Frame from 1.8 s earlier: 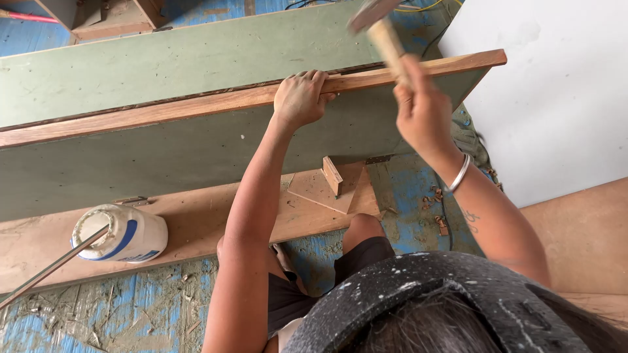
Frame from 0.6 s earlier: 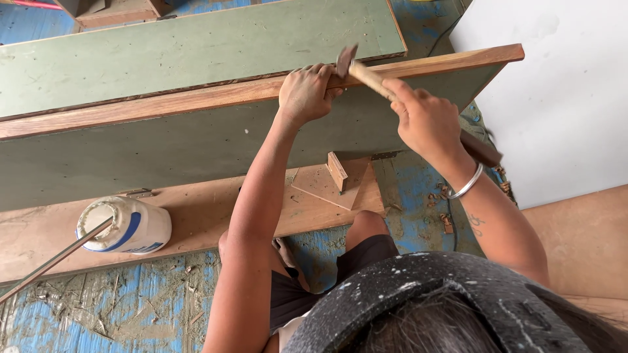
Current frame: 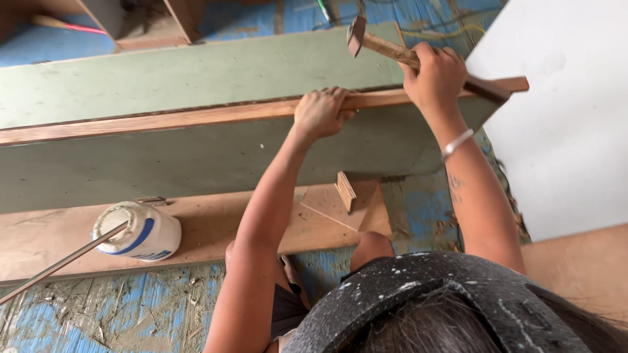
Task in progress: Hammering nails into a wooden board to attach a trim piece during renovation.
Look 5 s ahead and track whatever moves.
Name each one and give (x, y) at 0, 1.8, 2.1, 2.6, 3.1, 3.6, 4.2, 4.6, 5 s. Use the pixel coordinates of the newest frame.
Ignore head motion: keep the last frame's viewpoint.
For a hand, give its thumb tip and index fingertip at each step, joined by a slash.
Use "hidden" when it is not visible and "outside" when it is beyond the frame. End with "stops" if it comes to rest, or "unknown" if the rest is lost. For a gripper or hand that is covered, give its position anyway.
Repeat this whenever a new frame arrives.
wooden-handled hammer: (424, 65) hidden (421, 60) (419, 44) (423, 51) (425, 50) (359, 94) (361, 91) (366, 88)
small metal nail: hidden hidden (307, 189) (286, 72) (296, 78) (299, 83) (307, 82) (307, 77) (313, 78)
left hand: (352, 113)/(343, 96) (303, 235)/(305, 226) (311, 195)/(314, 191) (282, 68)/(283, 66) (293, 76)/(293, 73) (298, 81)/(297, 78) (308, 85)/(301, 73) (308, 80)/(298, 66) (312, 82)/(303, 65)

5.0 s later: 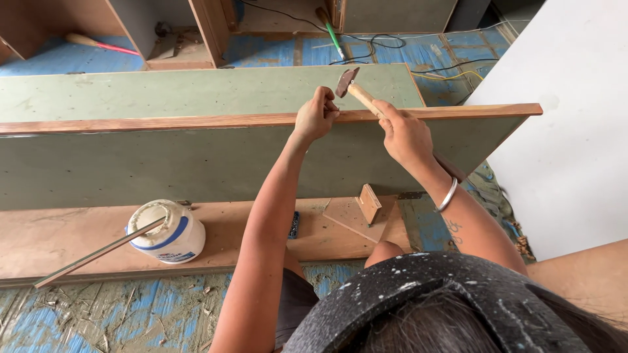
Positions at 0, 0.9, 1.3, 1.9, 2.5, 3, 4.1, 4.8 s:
wooden-handled hammer: (391, 120) (392, 118) (408, 146) (407, 153) (403, 149) (404, 149) (393, 127) (396, 134)
left hand: (336, 113)/(330, 98) (336, 111)/(329, 96) (335, 112)/(330, 98) (339, 122)/(331, 105) (345, 121)/(337, 107) (345, 118)/(338, 108) (345, 123)/(338, 113) (345, 123)/(339, 113)
right hand: (381, 122)/(375, 103) (381, 119)/(376, 101) (397, 145)/(393, 128) (403, 155)/(399, 131) (399, 154)/(396, 129) (399, 154)/(397, 130) (385, 127)/(381, 107) (387, 127)/(381, 107)

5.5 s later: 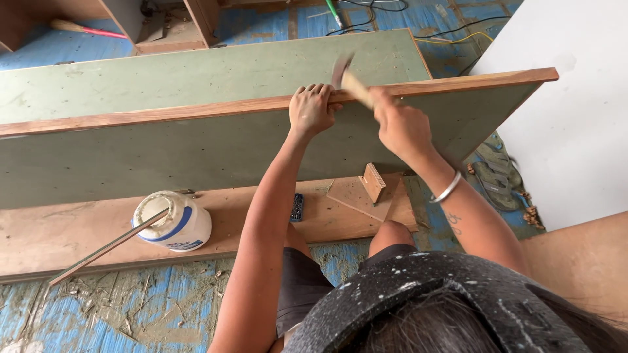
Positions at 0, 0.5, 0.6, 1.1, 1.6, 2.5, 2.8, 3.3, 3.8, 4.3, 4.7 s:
wooden-handled hammer: (388, 111) (397, 115) (397, 95) (395, 90) (386, 122) (385, 111) (385, 113) (415, 74) (409, 74) stops
left hand: (340, 103)/(332, 93) (339, 108)/(330, 85) (341, 109)/(324, 74) (341, 106)/(321, 66) (341, 108)/(319, 67) (337, 106)/(312, 61) (337, 105)/(310, 58) (340, 107)/(325, 67) (343, 106)/(338, 86) stops
right hand: (381, 104)/(377, 84) (383, 112)/(379, 92) (386, 100)/(386, 80) (383, 99)/(387, 77) (379, 113)/(377, 90) (374, 113)/(370, 92) (374, 114)/(371, 93) (394, 70)/(402, 60) (384, 73)/(392, 72) (391, 75)/(392, 74) (393, 77)/(392, 76)

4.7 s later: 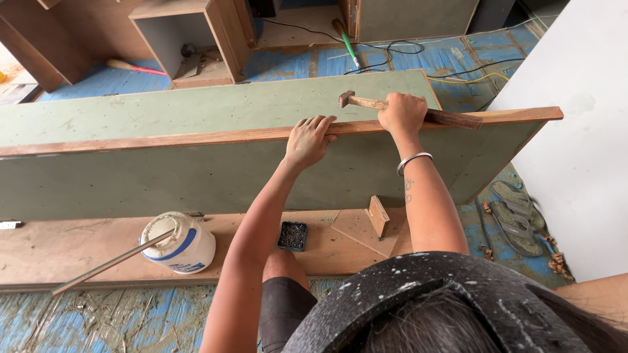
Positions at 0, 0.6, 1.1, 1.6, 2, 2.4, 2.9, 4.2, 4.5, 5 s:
wooden-handled hammer: (404, 110) (399, 123) (413, 132) (443, 140) (451, 143) (450, 146) (453, 145) (457, 146) (457, 144) (451, 146)
white glue jar with blue label and stick: (180, 243) (180, 243) (130, 273) (137, 286) outside stops
small dark square box of nails: (292, 235) (292, 235) (292, 235) (292, 235) (292, 235) (306, 270) (254, 277) (234, 332) stops
left hand: (334, 137)/(334, 120) (225, 278)/(216, 282) (200, 261)/(190, 265) (185, 276)/(183, 276) (248, 251)/(257, 253) (290, 250)/(289, 250) (232, 255)/(232, 255) (228, 257)/(221, 258) (227, 255)/(231, 255) (222, 265)/(225, 268)
right hand: (390, 111)/(389, 110) (386, 123)/(386, 121) (396, 131)/(400, 124) (420, 135)/(423, 133) (433, 143)/(431, 138) (432, 146)/(431, 142) (438, 144)/(435, 138) (442, 144)/(439, 140) (440, 143)/(438, 140) (435, 142)/(434, 140)

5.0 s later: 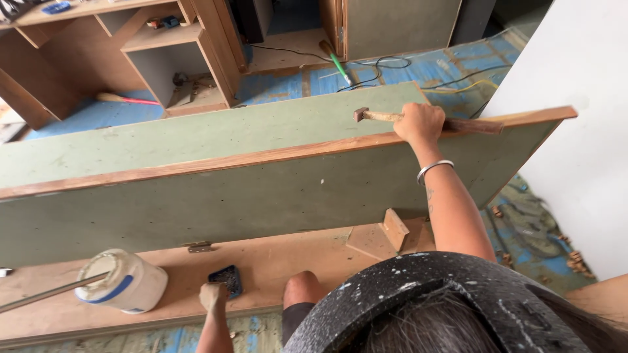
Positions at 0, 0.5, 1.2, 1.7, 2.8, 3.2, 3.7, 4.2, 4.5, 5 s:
wooden-handled hammer: (422, 122) (421, 120) (422, 118) (409, 122) (405, 123) (395, 124) (329, 160) (324, 160) (321, 157) (335, 169)
small metal nail: hidden hidden (276, 280) (274, 197) (282, 162) stops
left hand: (222, 287)/(226, 290) (232, 280)/(235, 281) (271, 273)/(270, 277) (279, 200)/(277, 200) (281, 162)/(280, 160) (282, 165)/(275, 155) stops
right hand: (406, 121)/(405, 120) (407, 120)/(405, 120) (407, 120)/(405, 120) (396, 124)/(395, 124) (393, 126)/(389, 123) (375, 126)/(375, 115) (312, 160)/(301, 147) (313, 160)/(301, 145) (313, 161)/(302, 146) (322, 171)/(308, 156)

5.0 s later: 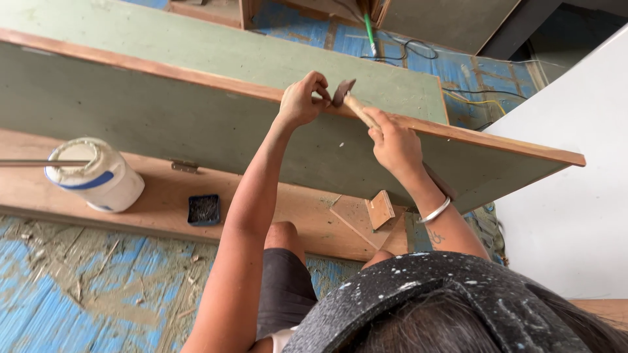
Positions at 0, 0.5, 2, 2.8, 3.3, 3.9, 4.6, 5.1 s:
wooden-handled hammer: (385, 135) (379, 146) (379, 112) (378, 108) (371, 135) (381, 111) (372, 112) (386, 124)
left hand: (324, 103)/(322, 87) (314, 127)/(302, 109) (320, 120)/(311, 105) stops
right hand: (369, 131)/(366, 109) (364, 143)/(362, 123) (368, 114)/(375, 93) (368, 114)/(376, 92) (361, 123)/(362, 99) (364, 111)/(371, 88) (359, 115)/(362, 91) (370, 119)/(372, 96)

